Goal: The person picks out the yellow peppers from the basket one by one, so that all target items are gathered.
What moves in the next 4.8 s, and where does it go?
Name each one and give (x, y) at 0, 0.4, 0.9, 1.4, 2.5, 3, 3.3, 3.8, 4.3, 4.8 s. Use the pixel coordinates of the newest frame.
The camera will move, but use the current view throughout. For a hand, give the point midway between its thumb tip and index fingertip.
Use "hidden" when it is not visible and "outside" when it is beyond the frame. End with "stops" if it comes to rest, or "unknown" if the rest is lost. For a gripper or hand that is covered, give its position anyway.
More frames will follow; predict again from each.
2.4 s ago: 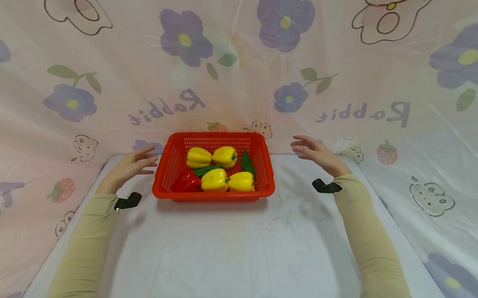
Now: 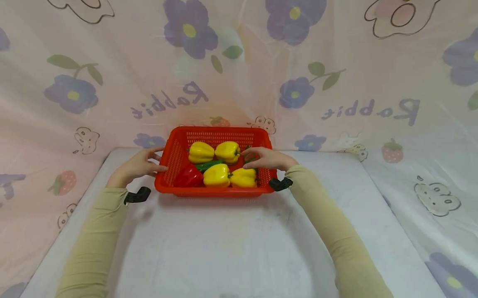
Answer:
right hand: (244, 162) (243, 163) (244, 167) (245, 170) (244, 175) (245, 176) (245, 176) (244, 178) (245, 177) (245, 170)

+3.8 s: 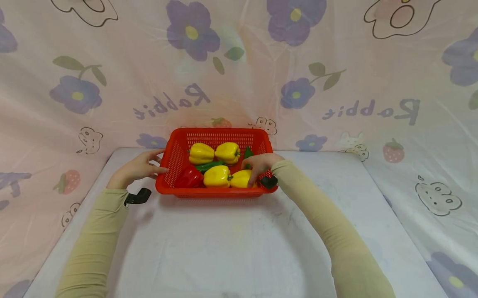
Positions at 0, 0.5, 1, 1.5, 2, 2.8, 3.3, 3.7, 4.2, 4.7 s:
yellow bell pepper: (243, 179) (243, 178) (246, 175) (248, 169) (255, 163) (273, 154) (287, 155) (292, 160) (284, 169) (281, 171)
right hand: (246, 179) (246, 177) (246, 170) (247, 163) (255, 155) (273, 145) (288, 145) (293, 152) (285, 160) (282, 161)

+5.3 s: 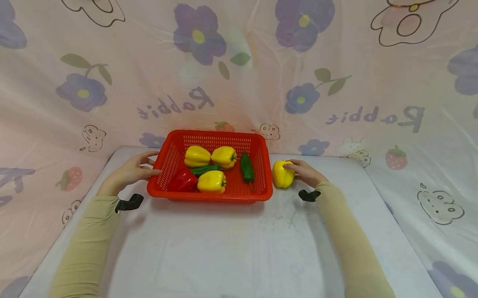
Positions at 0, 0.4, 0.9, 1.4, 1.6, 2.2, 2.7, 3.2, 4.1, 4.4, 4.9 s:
yellow bell pepper: (283, 175) (283, 175) (283, 172) (283, 167) stops
right hand: (286, 165) (289, 167) (291, 164) (290, 159) (290, 158) (290, 157) (292, 157) (298, 151) (288, 131) (275, 131) (252, 141)

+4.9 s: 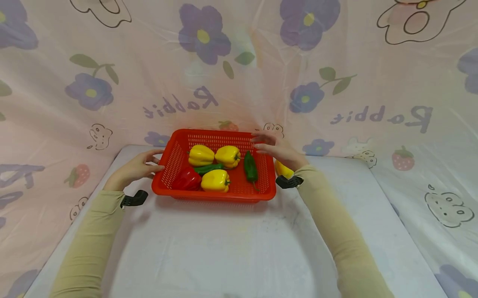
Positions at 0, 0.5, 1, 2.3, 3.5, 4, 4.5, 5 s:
right hand: (255, 141) (240, 151) (233, 159) (224, 172) (221, 176) (222, 177) (225, 173) (229, 172)

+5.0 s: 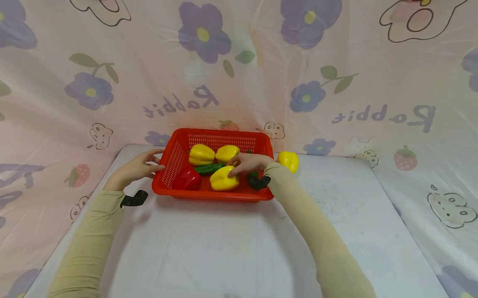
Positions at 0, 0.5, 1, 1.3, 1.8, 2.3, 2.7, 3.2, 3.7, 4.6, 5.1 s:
yellow bell pepper: (224, 179) (231, 175) (237, 173) (241, 169) (252, 166) (261, 162) (271, 159) (284, 159) (298, 162) (315, 167) (314, 170)
right hand: (229, 172) (232, 168) (237, 165) (241, 161) (254, 155) (264, 153) (272, 149) (285, 148) (301, 152) (320, 158) (320, 161)

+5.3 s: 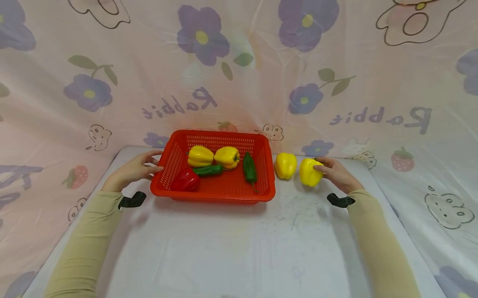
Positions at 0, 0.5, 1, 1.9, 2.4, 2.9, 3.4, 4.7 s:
right hand: (317, 163) (316, 166) (317, 167) (318, 165) (318, 162) (318, 160) (317, 161) (325, 145)

